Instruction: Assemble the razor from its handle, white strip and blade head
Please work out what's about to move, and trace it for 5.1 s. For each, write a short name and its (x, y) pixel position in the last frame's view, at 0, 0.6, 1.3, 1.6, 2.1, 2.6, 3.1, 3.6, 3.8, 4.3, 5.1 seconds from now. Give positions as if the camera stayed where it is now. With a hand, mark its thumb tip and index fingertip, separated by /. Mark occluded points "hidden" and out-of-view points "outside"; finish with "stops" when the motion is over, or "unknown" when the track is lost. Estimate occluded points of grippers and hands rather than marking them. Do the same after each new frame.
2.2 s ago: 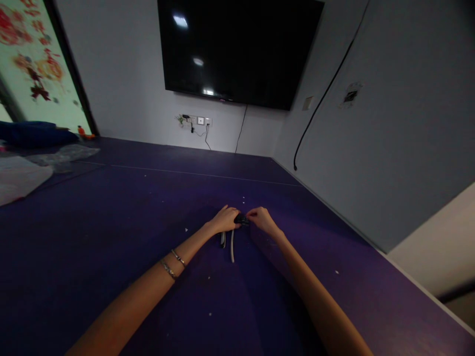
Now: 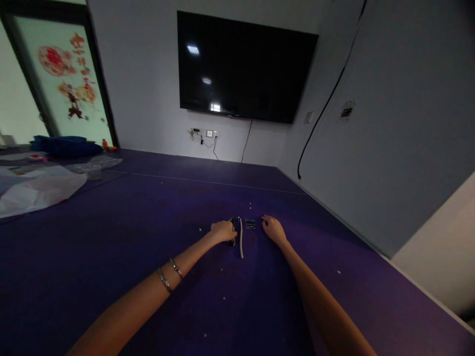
grey and black razor handle: (234, 230) (233, 226) (242, 219) (267, 224) (313, 246) stops
long curved white strip: (241, 238) (241, 238) (241, 238) (241, 237) (241, 237) (248, 229) (268, 233) (327, 246) (327, 249) stops
small dark razor blade head pack: (251, 224) (251, 224) (251, 224) (251, 224) (251, 224) (251, 224) (251, 224) (250, 223) (249, 223) (250, 223) (271, 237)
left hand: (237, 233)/(232, 232) (234, 231)/(230, 236) (241, 228)/(238, 231) (246, 231)/(238, 236) (242, 239)/(238, 239) (248, 234)/(245, 237) (267, 239)/(260, 239) (248, 224)/(244, 216) (248, 227)/(245, 214) (250, 227)/(250, 216) (270, 243)/(274, 221)
right hand: (264, 222)/(261, 218) (264, 222)/(260, 218) (239, 220)/(240, 219) (266, 221)/(266, 221) (309, 241)/(308, 243) (293, 229)/(290, 230) (266, 223)/(265, 225) (322, 238)/(323, 245) (322, 243)/(321, 249) (323, 240)/(323, 247) (287, 255)/(280, 229)

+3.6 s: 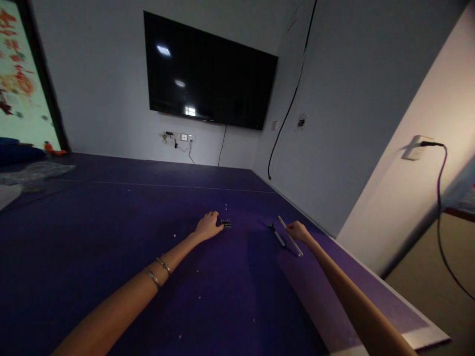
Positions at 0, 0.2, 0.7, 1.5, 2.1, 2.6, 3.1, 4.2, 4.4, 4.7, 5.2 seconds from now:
small dark razor blade head pack: (226, 223) (225, 224) (226, 224) (244, 234) (270, 229) (283, 232) (294, 234) stops
left hand: (223, 225)/(220, 218) (224, 228)/(221, 216) (227, 228)/(226, 218) (244, 240)/(247, 220) (238, 238)/(238, 222) (215, 232)/(216, 224) (210, 232)/(213, 227) (159, 230)/(159, 223) (158, 232)/(159, 225) stops
right hand: (288, 230)/(288, 236) (288, 234)/(287, 239) (288, 231)/(289, 238) (258, 248)/(252, 226) (273, 234)/(268, 223) unknown

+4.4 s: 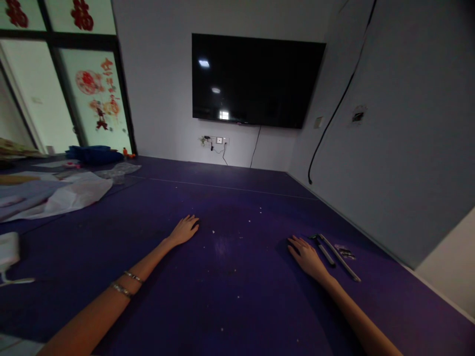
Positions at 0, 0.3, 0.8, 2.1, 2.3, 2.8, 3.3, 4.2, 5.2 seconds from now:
grey and black razor handle: (325, 253) (325, 253) (325, 253) (322, 247) (322, 249) (293, 230) (265, 225) (238, 232) (240, 226)
left hand: (198, 225)/(199, 220) (198, 226)/(199, 220) (197, 226)/(198, 221) (197, 226)/(197, 220) (197, 226)/(198, 220) (246, 225)/(248, 227) (270, 223)/(266, 233) (241, 230)/(238, 232) (241, 233)/(237, 235)
right hand: (289, 247)/(288, 240) (289, 247)/(287, 240) (290, 248)/(287, 240) (332, 261)/(323, 256) (330, 260)/(323, 257) (298, 238)/(293, 237) (275, 242)/(265, 236) (314, 253)/(309, 251) (342, 259)/(344, 260)

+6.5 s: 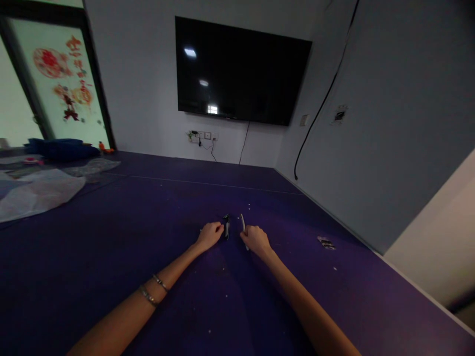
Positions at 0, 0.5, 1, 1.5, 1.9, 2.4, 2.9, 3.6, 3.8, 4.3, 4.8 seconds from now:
small dark razor blade head pack: (326, 242) (326, 242) (326, 242) (328, 243) (327, 242) (283, 228) (253, 227) (250, 228) stops
left hand: (223, 226)/(221, 234) (223, 226)/(221, 236) (224, 227)/(221, 236) (224, 226)/(220, 236) (224, 227)/(219, 236) (224, 227)/(220, 236) (224, 228)/(222, 237) (224, 227)/(221, 237) (221, 223)/(220, 233) (207, 220)/(207, 219) (207, 222)/(208, 222)
right hand: (244, 233)/(246, 236) (237, 231)/(240, 235) (290, 231)/(288, 231) (326, 244)/(333, 241) (324, 243)/(330, 242) (281, 230)/(285, 227) (250, 228)/(254, 224) unknown

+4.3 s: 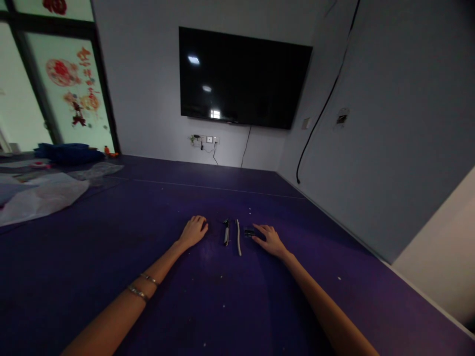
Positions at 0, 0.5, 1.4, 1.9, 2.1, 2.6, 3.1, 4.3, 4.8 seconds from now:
grey and black razor handle: (226, 233) (226, 233) (226, 233) (226, 233) (226, 233) (226, 233) (226, 233) (220, 228) (213, 232)
left hand: (207, 225)/(207, 224) (207, 227)/(208, 227) (207, 227)/(208, 226) (206, 227)/(205, 219) (207, 229)/(206, 221) (207, 228)/(206, 221) (218, 222)/(216, 223) (224, 217)/(222, 223) (218, 223)/(221, 229)
right hand: (254, 237)/(253, 225) (253, 237)/(251, 225) (256, 234)/(254, 223) (271, 237)/(270, 228) (270, 236)/(270, 228) unknown

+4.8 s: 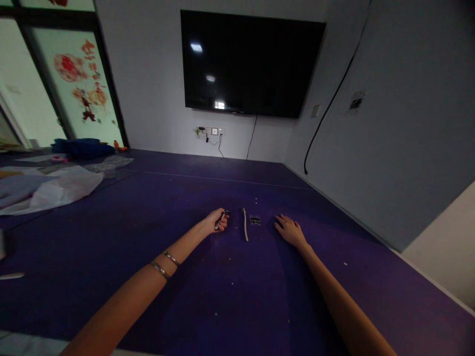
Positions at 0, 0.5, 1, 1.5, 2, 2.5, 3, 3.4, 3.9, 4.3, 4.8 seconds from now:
grey and black razor handle: (220, 220) (221, 223) (220, 225) (223, 217) (235, 206) stops
long curved white strip: (245, 224) (245, 224) (245, 224) (245, 224) (245, 224) (245, 224) (245, 224) (243, 219) (268, 194) (260, 203) (259, 204)
left hand: (225, 211)/(228, 216) (227, 212)/(226, 220) (227, 214)/(225, 222) (228, 204)/(229, 212) (237, 199)/(242, 199) (244, 203)/(243, 201) (241, 205)/(239, 202) (244, 208)/(242, 205) (244, 211)/(243, 206) stops

